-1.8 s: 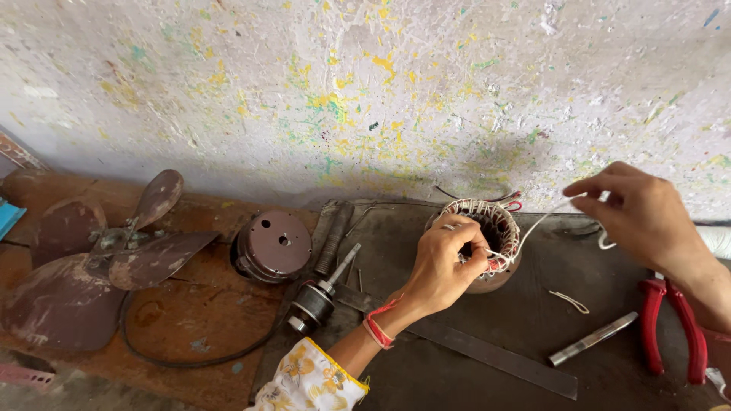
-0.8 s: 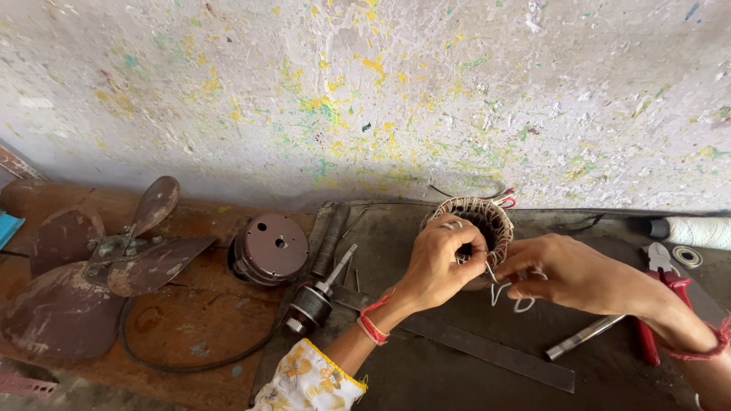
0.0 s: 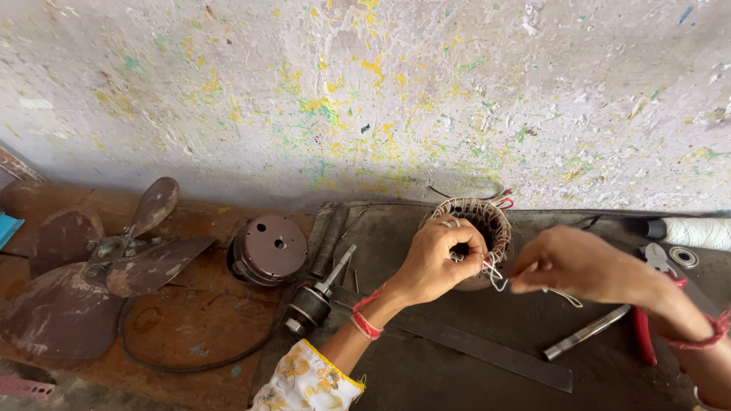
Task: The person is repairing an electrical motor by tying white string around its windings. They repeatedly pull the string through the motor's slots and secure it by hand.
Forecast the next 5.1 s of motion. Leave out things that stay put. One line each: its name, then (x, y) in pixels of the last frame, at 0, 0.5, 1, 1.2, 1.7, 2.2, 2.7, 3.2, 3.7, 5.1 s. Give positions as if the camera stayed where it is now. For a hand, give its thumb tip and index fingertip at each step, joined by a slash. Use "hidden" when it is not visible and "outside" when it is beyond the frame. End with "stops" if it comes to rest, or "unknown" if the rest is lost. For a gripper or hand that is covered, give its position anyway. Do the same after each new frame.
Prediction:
white lacing string: (497, 279) (492, 266) (489, 265) (491, 264) (486, 263) (486, 262) (488, 261) (497, 254) (494, 233) (526, 225)
left hand: (480, 256)/(473, 258) (481, 255)/(473, 257) (476, 250)/(470, 247) (477, 251)/(471, 249) (476, 248)/(469, 246) (475, 247)/(468, 247) (476, 248)/(469, 248) (480, 247)/(472, 247) (481, 247)/(474, 249) (499, 282)/(480, 254)
right hand: (506, 288)/(503, 278) (481, 290)/(501, 277) (484, 279)/(495, 266) (493, 282)/(503, 268) (492, 287)/(497, 273) (491, 290)/(497, 276) (514, 234)/(506, 242) (517, 191)/(521, 218) (511, 164)/(513, 193) (541, 151)/(541, 167)

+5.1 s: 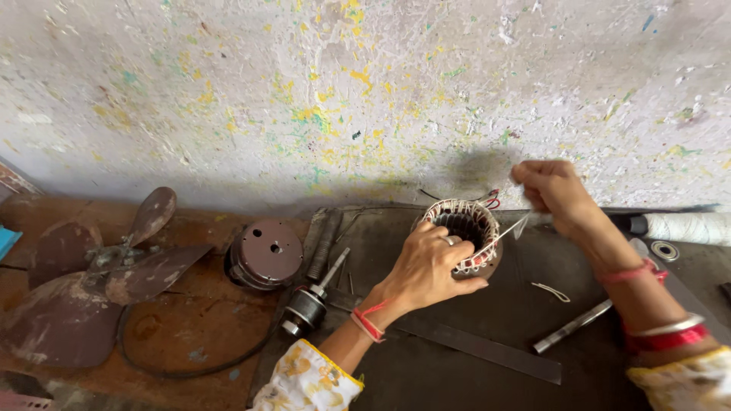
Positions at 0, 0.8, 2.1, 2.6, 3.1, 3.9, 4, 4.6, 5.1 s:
white lacing string: (509, 229) (505, 247) (506, 292) (490, 235) (490, 233) (469, 246) (471, 243) (490, 223) (481, 222)
left hand: (483, 283)/(466, 256) (478, 267)/(469, 264) (477, 273)/(470, 256) (490, 288)/(465, 254) (493, 283)/(468, 260) (464, 265)/(462, 248) (461, 258)/(459, 252) (452, 245)/(456, 243) (453, 243)/(457, 241)
right hand: (523, 159)/(523, 174) (493, 268)/(479, 239) (467, 282)/(476, 284) (491, 188)/(491, 204) (485, 193)/(483, 207) (473, 207)/(473, 216) (479, 202)/(478, 210) (529, 219)/(514, 211) (518, 210)/(511, 194)

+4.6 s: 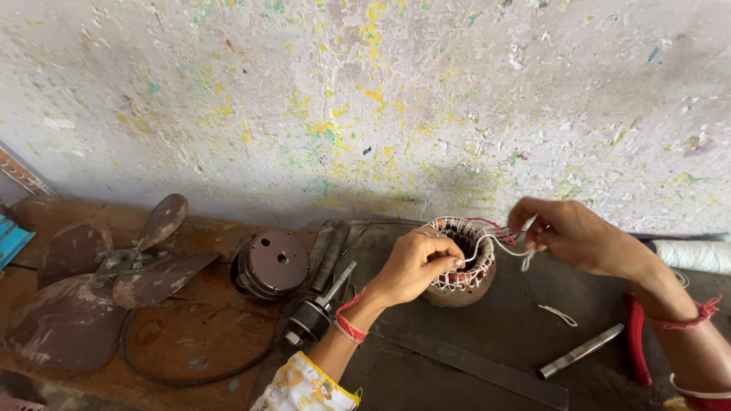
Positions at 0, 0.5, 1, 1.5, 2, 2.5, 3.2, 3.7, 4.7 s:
white lacing string: (495, 241) (485, 240) (496, 263) (478, 271) (472, 247) (474, 247) (476, 244) (473, 244) (465, 282)
right hand: (534, 238)/(519, 230) (523, 230)/(516, 213) (510, 249)/(490, 227) (479, 273)/(469, 258) (472, 292)/(477, 280) (465, 295)/(462, 285) (458, 291)/(454, 284) (458, 320)/(453, 292) (458, 295)/(463, 256)

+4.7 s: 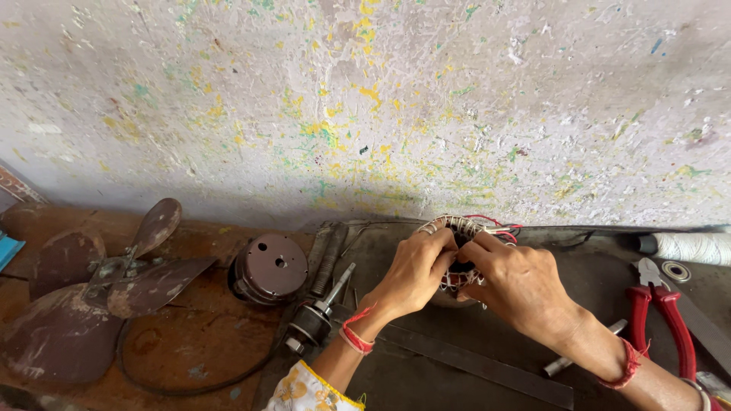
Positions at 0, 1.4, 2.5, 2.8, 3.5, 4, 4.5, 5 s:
white lacing string: (468, 282) (468, 276) (499, 283) (474, 269) (469, 290) (481, 263) (474, 265) (471, 264)
left hand: (451, 253)/(452, 250) (455, 250)/(451, 254) (463, 252)/(459, 254) (461, 251)/(459, 253) (461, 260)/(461, 258) (460, 257)/(459, 257) (461, 259)/(462, 258) (456, 273)/(454, 270)
right hand: (461, 295)/(465, 255) (479, 259)/(470, 255) (502, 269)/(503, 249) (472, 287)/(484, 275) (467, 290)/(469, 293) (472, 277)/(467, 265) (467, 275)/(467, 278) (482, 265)/(479, 270)

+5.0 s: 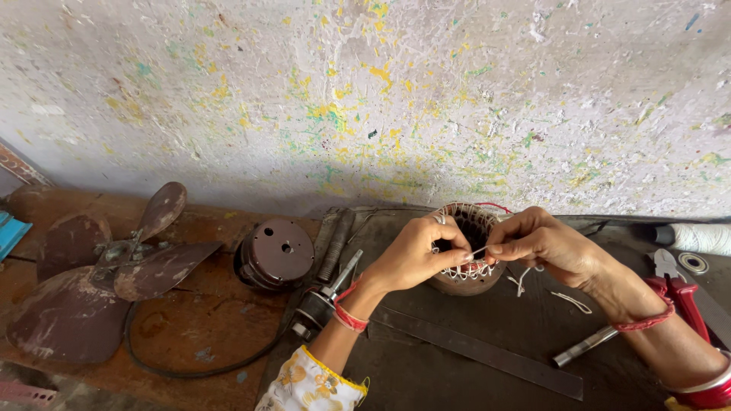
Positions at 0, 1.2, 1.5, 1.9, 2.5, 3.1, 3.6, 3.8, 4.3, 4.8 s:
white lacing string: (482, 250) (471, 282) (486, 276) (509, 252) (472, 300) (510, 262) (510, 270) (512, 279) (515, 261) (475, 290)
left hand: (467, 259)/(464, 256) (468, 258)/(467, 250) (471, 258)/(466, 250) (472, 256)/(465, 251) (473, 259)/(467, 255) (491, 270)/(469, 258) (493, 269)/(467, 267) (491, 277)/(471, 267) (489, 306)/(473, 258) (494, 287)/(463, 260)
right hand: (493, 251)/(490, 256) (485, 300)/(471, 300) (500, 280)/(492, 287) (512, 204)/(500, 221) (448, 288)/(448, 306) (499, 194)/(492, 213) (482, 208)/(479, 226) (482, 216)/(482, 233) (526, 190)/(519, 209) (423, 323)/(438, 329)

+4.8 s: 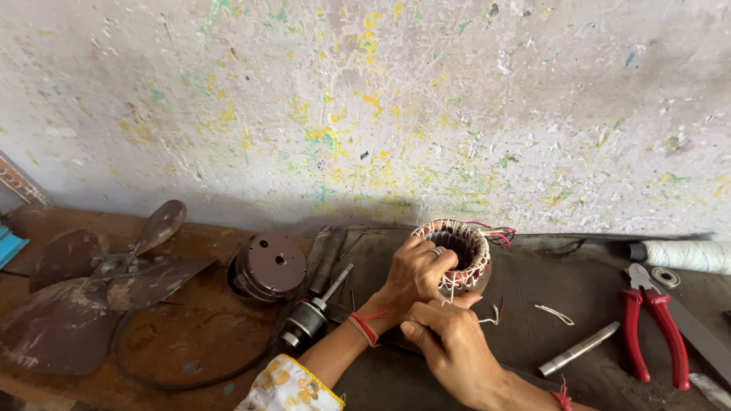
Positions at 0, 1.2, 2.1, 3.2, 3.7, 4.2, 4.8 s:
white lacing string: (453, 295) (506, 245) (513, 266) (493, 277) (495, 299) (491, 298) (479, 256)
left hand: (474, 296)/(445, 270) (462, 274)/(460, 265) (459, 269)/(456, 271) stops
right hand: (406, 325)/(420, 332) (525, 184)/(517, 200) (536, 233)/(532, 227) (508, 283)/(523, 274) (496, 280)/(503, 278) (492, 282)/(496, 274) (477, 303)/(480, 293)

